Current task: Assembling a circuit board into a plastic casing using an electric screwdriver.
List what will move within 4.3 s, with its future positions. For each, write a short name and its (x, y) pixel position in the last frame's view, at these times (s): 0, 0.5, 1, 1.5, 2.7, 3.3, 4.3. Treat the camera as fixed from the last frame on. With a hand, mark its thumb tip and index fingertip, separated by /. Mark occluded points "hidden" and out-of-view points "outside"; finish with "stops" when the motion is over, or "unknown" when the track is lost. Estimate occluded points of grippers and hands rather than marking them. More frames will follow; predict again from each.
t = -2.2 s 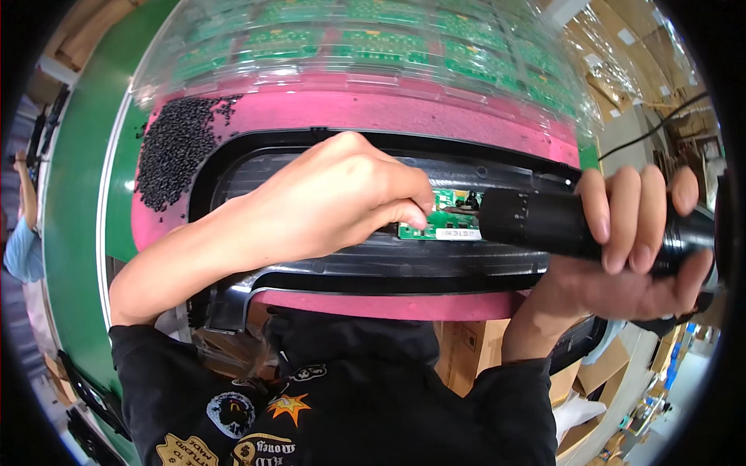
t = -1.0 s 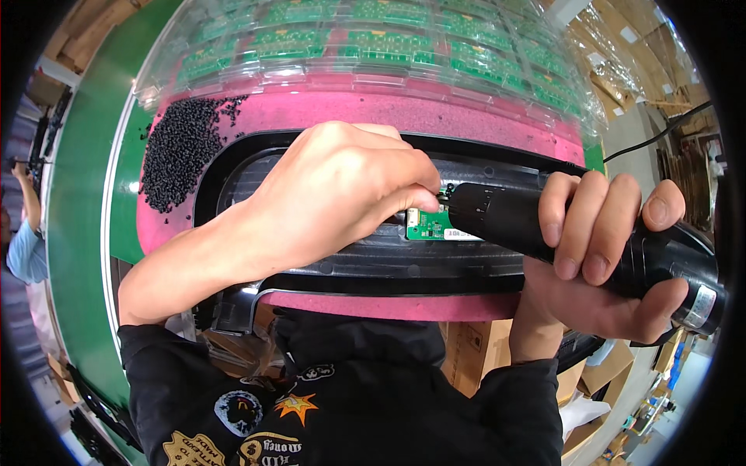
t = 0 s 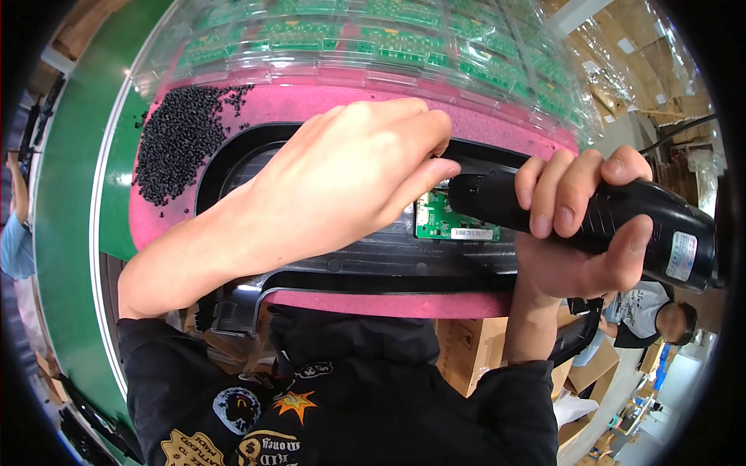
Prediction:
black electric screwdriver: (577, 218) (547, 127) (594, 171) (612, 204) (628, 269) (568, 292) (611, 282)
left hand: (440, 164)/(418, 150) (408, 176)/(406, 159) (401, 193)/(396, 178) (414, 188)/(404, 176) (442, 203)/(438, 193) (442, 165)/(415, 158) (442, 217)/(441, 202)
right hand: (659, 250)/(618, 166) (533, 80)/(516, 68) (609, 127)/(584, 99) (626, 153)/(600, 119) (681, 273)/(651, 193) (598, 287)/(557, 170) (683, 340)/(684, 258)

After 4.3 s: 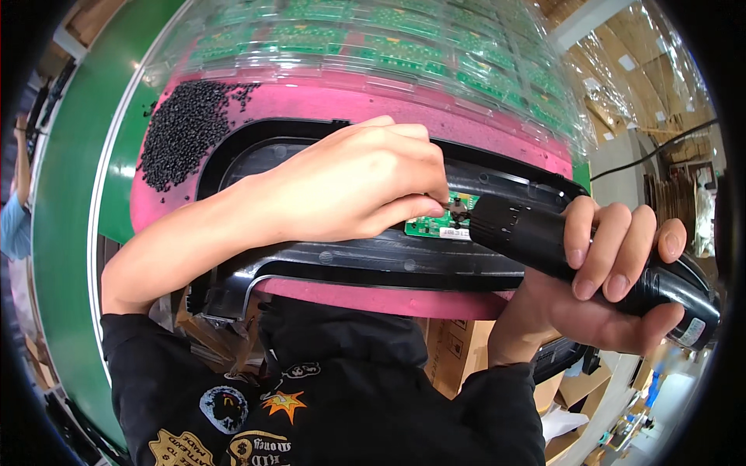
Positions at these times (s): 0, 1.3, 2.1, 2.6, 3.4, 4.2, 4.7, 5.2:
black electric screwdriver: (589, 259) (609, 211) (556, 151) (517, 153) stops
black plastic casing with circuit board fitted: (390, 233) (390, 233) (394, 258) (181, 46) (61, 214) (44, 287) stops
black plastic casing: hidden (562, 361) (562, 361) (562, 361) (548, 372) (421, 247) (400, 248) (400, 248)
left hand: (429, 213)/(428, 198) (393, 73)/(399, 35) (243, 342)/(249, 310) (92, 339)/(77, 298) (57, 206)/(69, 184) (359, 185)/(352, 154) (371, 153)/(360, 41) (371, 155)/(345, 52)
right hand: (676, 331)/(671, 245) (626, 215)/(593, 172) (621, 166)/(604, 153) (644, 336)/(666, 340) (555, 359)/(550, 365) (509, 268)/(519, 243) outside outside

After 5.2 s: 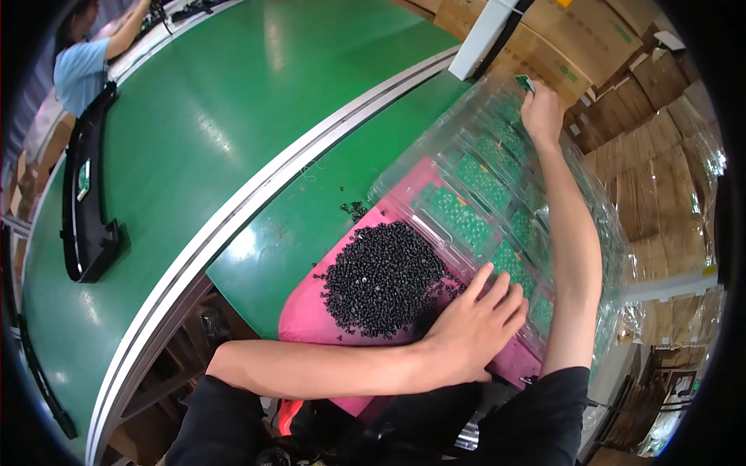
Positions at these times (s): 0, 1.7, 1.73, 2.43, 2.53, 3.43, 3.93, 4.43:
black electric screwdriver: (548, 381) (548, 381) (548, 381) (548, 381) (548, 381) (552, 375) (584, 377) outside
green circuit board: (526, 84) (524, 420) (520, 419) (499, 416) stops
left hand: (489, 371)/(521, 301) (486, 410)/(520, 385) (479, 410)/(513, 386) (464, 410)/(492, 389) (463, 410)/(490, 387) (421, 291)/(433, 275) (436, 289)/(440, 284) (484, 416)/(493, 410)
right hand: (531, 94)/(530, 86) (510, 426)/(540, 405) (508, 426)/(536, 405) (493, 430)/(518, 408) (494, 429)/(518, 408) (575, 396)/(588, 380) (604, 391)/(615, 360) unknown

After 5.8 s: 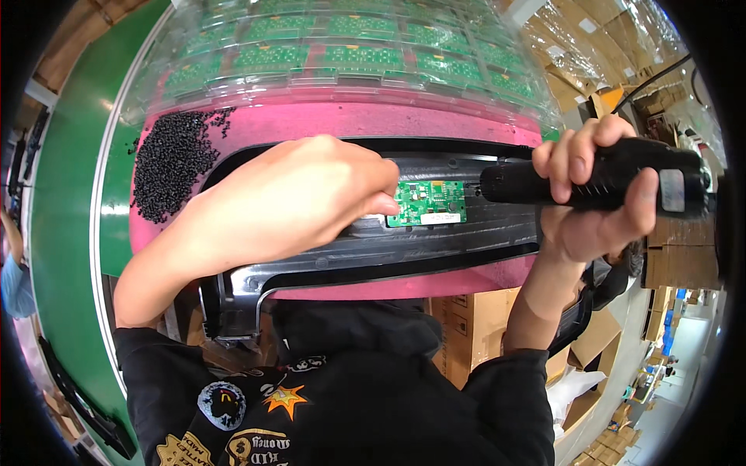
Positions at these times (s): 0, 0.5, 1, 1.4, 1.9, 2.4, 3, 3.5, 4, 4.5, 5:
black electric screwdriver: (589, 178) (571, 161) (563, 147) (567, 211) (552, 209) (529, 148) (510, 116) (531, 153) (551, 237) (537, 208) (519, 197)
left hand: (380, 207)/(369, 196) (387, 226)/(398, 204) (375, 221)/(382, 205) (407, 216)/(404, 197) (405, 198)/(416, 186) (388, 131)/(365, 130) (378, 155)/(384, 146) (378, 186)/(374, 168) (392, 221)/(387, 202) (382, 198)/(378, 185) (382, 198)/(377, 184)
right hand: (661, 181)/(604, 124) (624, 142)/(566, 116) (602, 131)/(543, 107) (695, 246)/(660, 181) (694, 271)/(643, 168) (600, 125)/(507, 95) (531, 88)/(455, 75) (624, 148)/(518, 90) (678, 343)/(651, 208) (635, 228)/(529, 156) (614, 224)/(503, 143)

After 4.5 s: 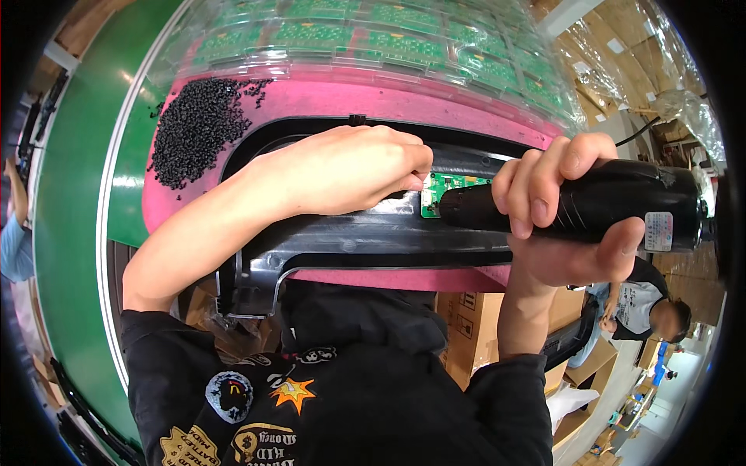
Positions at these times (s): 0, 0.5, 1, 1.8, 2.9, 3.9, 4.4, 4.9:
black electric screwdriver: (571, 206) (554, 189) (554, 178) (604, 245) (608, 204) (604, 190) stops
left hand: (413, 185)/(410, 172) (413, 184)/(409, 170) (412, 188)/(414, 167) (430, 204)/(444, 187) (513, 411)/(526, 387) outside (315, 429)/(295, 422) (204, 384)/(191, 386)
right hand: (661, 231)/(570, 154) (650, 218)/(550, 138) (607, 198)/(509, 123) (694, 340)/(666, 213) (651, 202)/(603, 157) (631, 182)/(589, 153) (636, 191)/(589, 151) (646, 194)/(597, 155)

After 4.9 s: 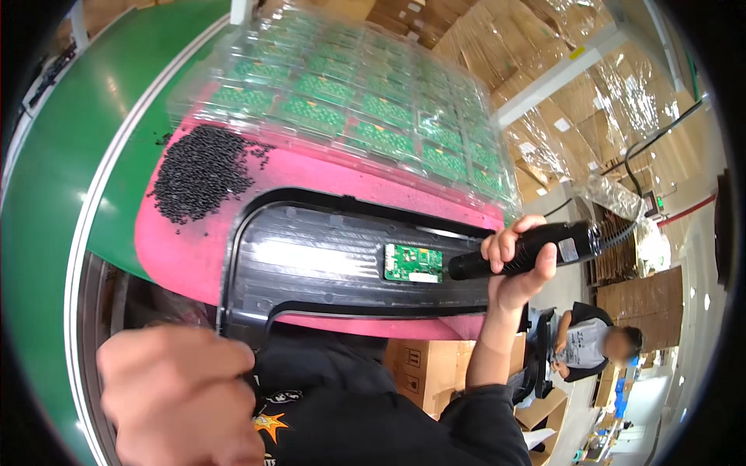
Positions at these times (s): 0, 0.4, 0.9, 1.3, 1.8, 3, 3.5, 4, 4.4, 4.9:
black electric screwdriver: (525, 252) (497, 204) (452, 209) stops
black plastic casing: (367, 260) (372, 271) (378, 277) (112, 93) (22, 231) hidden hidden hidden hidden hidden
green circuit board: (413, 263) (418, 269) (404, 271) (122, 75) (20, 226) hidden hidden hidden hidden hidden
clear plastic tray: (361, 93) (361, 93) (361, 93) (361, 93) (361, 93) (362, 96) (384, 104) (383, 89) (395, 75) (416, 43)
left hand: (255, 385)/(246, 386) (248, 322)/(225, 346) (157, 362)/(221, 319) (38, 340)/(52, 285) (35, 291)/(43, 255) (247, 246)/(259, 251) (247, 242)/(257, 249) (245, 241)/(255, 247) (244, 236)/(252, 243) (284, 246)/(291, 249)
right hand: (558, 248)/(521, 226) (536, 189)/(518, 187) (582, 384)/(671, 293) (578, 406)/(632, 366) (625, 355)/(659, 306) (427, 193)/(440, 154) (425, 171)/(435, 146) (442, 136)/(454, 123) (461, 89)/(467, 86) (576, 121)/(593, 121)

